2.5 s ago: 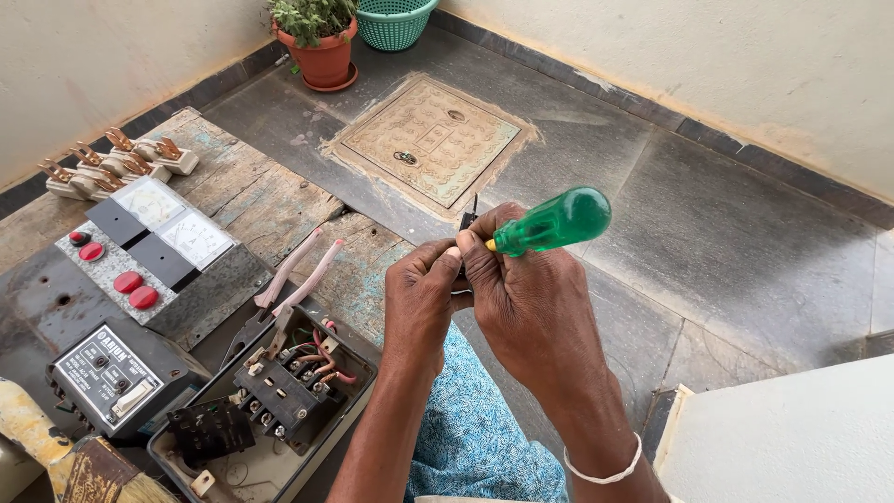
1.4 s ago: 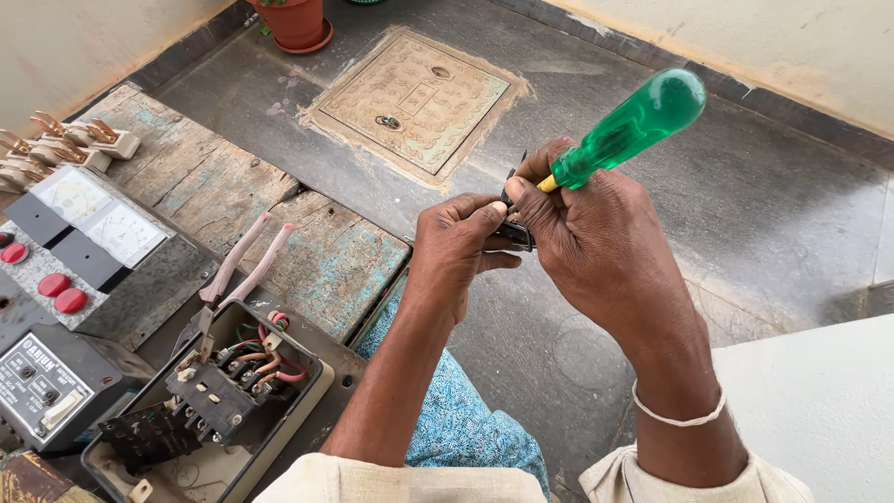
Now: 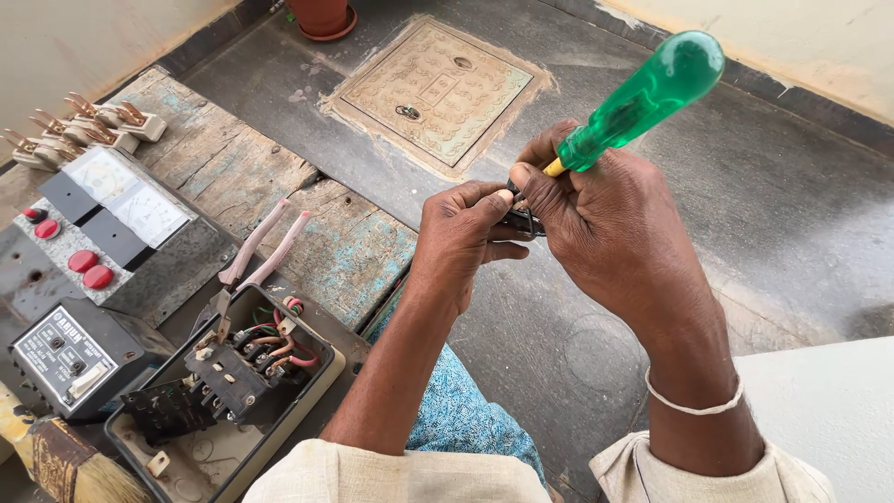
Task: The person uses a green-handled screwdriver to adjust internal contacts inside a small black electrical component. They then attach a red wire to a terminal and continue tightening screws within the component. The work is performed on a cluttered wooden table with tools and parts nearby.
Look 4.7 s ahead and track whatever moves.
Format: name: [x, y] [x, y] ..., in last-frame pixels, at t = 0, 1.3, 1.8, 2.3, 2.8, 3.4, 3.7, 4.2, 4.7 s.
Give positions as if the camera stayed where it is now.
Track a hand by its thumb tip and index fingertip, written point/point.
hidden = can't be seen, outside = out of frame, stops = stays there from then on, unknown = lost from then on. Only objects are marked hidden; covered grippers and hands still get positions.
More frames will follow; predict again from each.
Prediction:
green-handled screwdriver: [617, 120] [422, 145] [427, 120] [427, 96] [436, 88] [436, 63] [421, 57] [423, 64] [433, 75]
small black electrical component: [521, 217] [410, 243] [427, 228] [429, 203] [429, 185] [436, 176] [438, 179] [444, 185] [438, 187]
left hand: [505, 194]/[521, 193] [385, 227]/[408, 221] [409, 204]/[430, 202] [413, 180]/[430, 185] [416, 156]/[432, 165] [411, 157]/[425, 168] [414, 160]/[429, 170] [420, 169]/[431, 173] [412, 178]/[423, 179]
right hand: [514, 171]/[526, 172] [331, 212]/[357, 208] [363, 169]/[391, 175] [375, 137]/[399, 129] [386, 115]/[407, 111] [384, 94]/[410, 79] [383, 87]/[410, 61] [392, 94]/[412, 78] [401, 105]/[419, 87]

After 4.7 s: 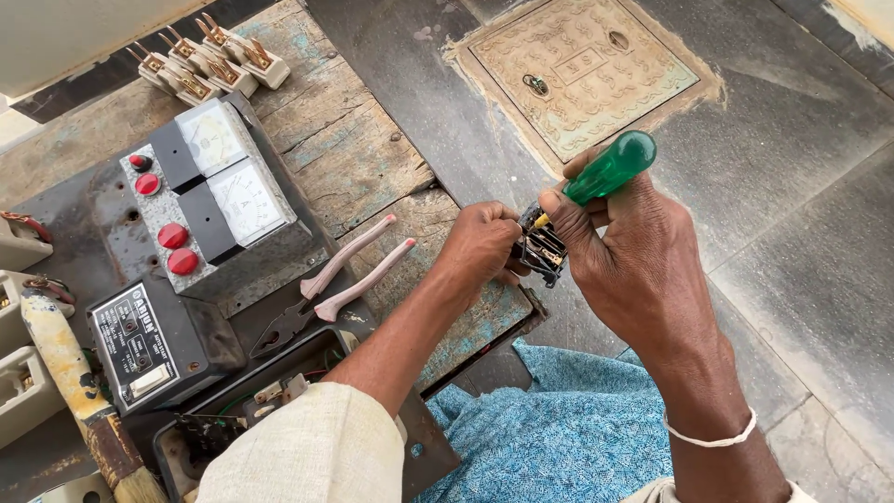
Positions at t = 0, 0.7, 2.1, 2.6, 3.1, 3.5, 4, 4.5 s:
green-handled screwdriver: [598, 176] [603, 190] [626, 231] [581, 233] [557, 229] [544, 224] [545, 225] [545, 233]
small black electrical component: [541, 246] [529, 232] [575, 253] [547, 264] [530, 259] [518, 260] stops
left hand: [515, 229]/[526, 229] [504, 221]/[509, 222] [561, 263]/[562, 256] [538, 272]/[537, 268] [527, 272]/[526, 271] [517, 272]/[514, 270] [511, 274]/[503, 274] [515, 278]/[501, 276]
right hand: [546, 202]/[573, 178] [554, 209]/[577, 184] [601, 239]/[607, 228] [561, 239]/[569, 229] [542, 233]/[551, 225] [531, 230]/[539, 219] [534, 232]/[543, 218] [535, 239]/[542, 226]

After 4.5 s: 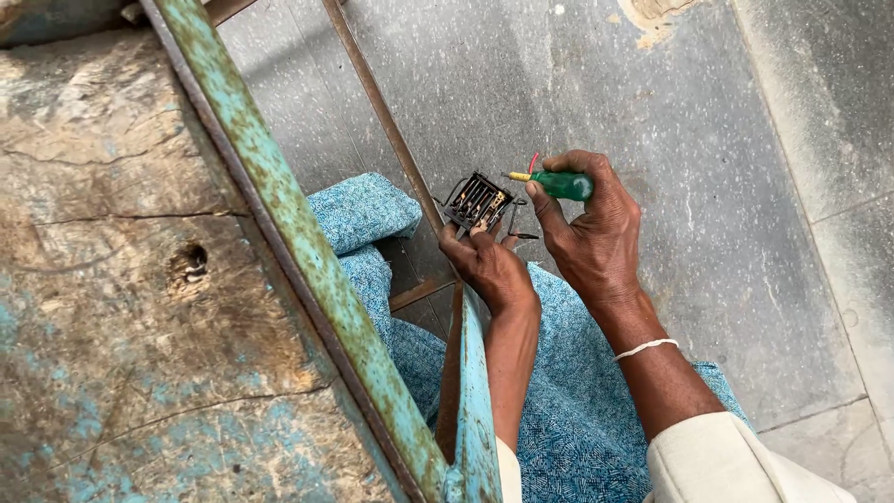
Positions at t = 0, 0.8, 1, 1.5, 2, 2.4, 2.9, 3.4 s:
green-handled screwdriver: [553, 182] [542, 189] [541, 190] [538, 191] [534, 197] [526, 205] [519, 207] [517, 210]
small black electrical component: [479, 204] [497, 212] [502, 214] [502, 217] [500, 224] [505, 242] [501, 255] [502, 260]
left hand: [477, 235]/[456, 221] [493, 239]/[484, 219] [494, 239]/[487, 223] [495, 241]/[487, 227] [492, 248]/[484, 234] [495, 267]/[487, 252] [491, 280]/[482, 263] [492, 284]/[480, 266]
right hand: [529, 189]/[552, 167] [520, 191]/[535, 173] [521, 195]/[533, 179] [519, 195]/[532, 178] [516, 203]/[525, 187] [517, 207]/[525, 195] [513, 212]/[517, 202] [509, 214]/[513, 202]

